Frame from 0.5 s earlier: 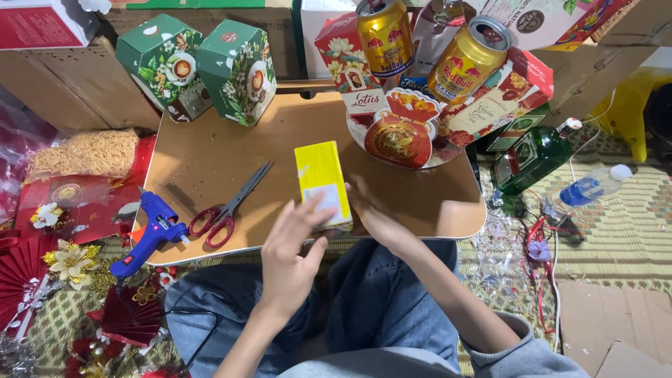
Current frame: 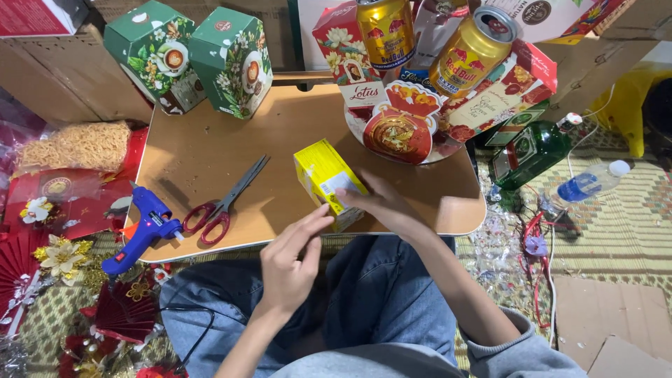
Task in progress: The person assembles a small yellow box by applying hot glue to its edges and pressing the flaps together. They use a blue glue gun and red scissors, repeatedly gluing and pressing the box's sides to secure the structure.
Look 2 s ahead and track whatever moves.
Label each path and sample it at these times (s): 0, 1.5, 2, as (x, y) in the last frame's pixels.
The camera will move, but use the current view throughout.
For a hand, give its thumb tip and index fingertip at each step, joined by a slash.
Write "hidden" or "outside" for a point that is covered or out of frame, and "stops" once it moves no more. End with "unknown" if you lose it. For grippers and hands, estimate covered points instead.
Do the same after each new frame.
small yellow box: (330, 183) (351, 172) (340, 174)
blue hot glue gun: (149, 223) (161, 204) (162, 208)
left hand: (317, 240)/(331, 218) (166, 232)/(131, 194) (138, 226)/(134, 228)
right hand: (340, 195)/(342, 178) (369, 181)/(372, 149) (362, 182)/(369, 165)

